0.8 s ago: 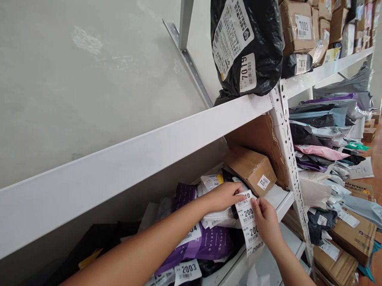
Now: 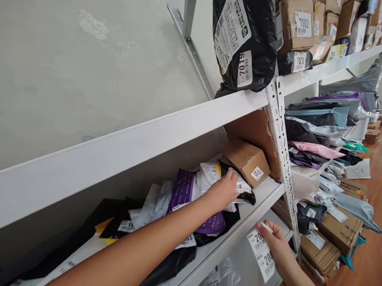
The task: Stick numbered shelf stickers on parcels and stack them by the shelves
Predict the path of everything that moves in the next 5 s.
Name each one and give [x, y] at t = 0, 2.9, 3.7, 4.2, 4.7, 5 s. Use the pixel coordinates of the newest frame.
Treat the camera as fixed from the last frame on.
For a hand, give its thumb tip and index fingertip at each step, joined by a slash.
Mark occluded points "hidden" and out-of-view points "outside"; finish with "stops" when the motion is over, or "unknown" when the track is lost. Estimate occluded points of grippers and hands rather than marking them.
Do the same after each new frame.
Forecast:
strip of numbered stickers on backing paper: [261, 254] outside outside outside outside outside
white sticker 2001: [257, 238] outside outside outside outside outside
white sticker 2002: [266, 261] outside outside outside outside outside
left hand: [237, 190]/[237, 180] outside unknown
right hand: [258, 220]/[266, 236] outside outside outside outside outside

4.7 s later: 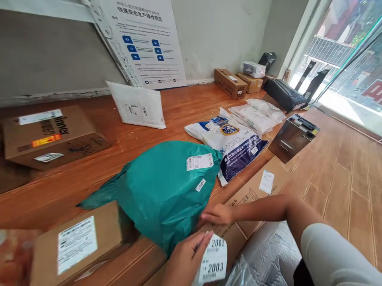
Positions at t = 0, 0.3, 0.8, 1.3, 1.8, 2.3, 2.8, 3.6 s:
strip of numbered stickers on backing paper: [212, 261] [245, 232] [255, 219] [260, 220] [264, 222] [272, 218] [273, 235] [273, 240]
white sticker 2002: [215, 244] [248, 220] [260, 206] [281, 168] [285, 167] stops
white sticker 2003: [213, 269] [246, 237] [256, 220] [260, 216] [264, 212] [273, 204] [305, 201] [304, 210]
left hand: [215, 235]/[206, 258] [246, 216]/[245, 230] [259, 204]/[253, 216] unknown
right hand: [199, 217]/[202, 219] [245, 218]/[240, 219] [257, 208]/[255, 209] [282, 166]/[280, 166] [265, 211]/[261, 207] [275, 206]/[272, 203] [305, 200]/[304, 201] [305, 210]/[306, 210]

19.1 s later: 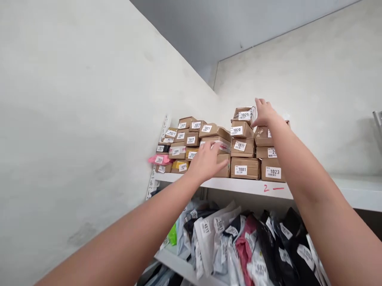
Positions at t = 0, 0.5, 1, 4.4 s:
long narrow cardboard box labeled 1020: [241, 130] [243, 128] [210, 118] hidden
small cardboard box labeled 1021: [245, 115] [250, 109] [258, 113] hidden
left hand: [225, 160]/[221, 145] [247, 132]/[233, 125] [204, 124]/[188, 121] unknown
right hand: [250, 126]/[252, 101] [247, 115]/[257, 100] [254, 117]/[263, 103] unknown

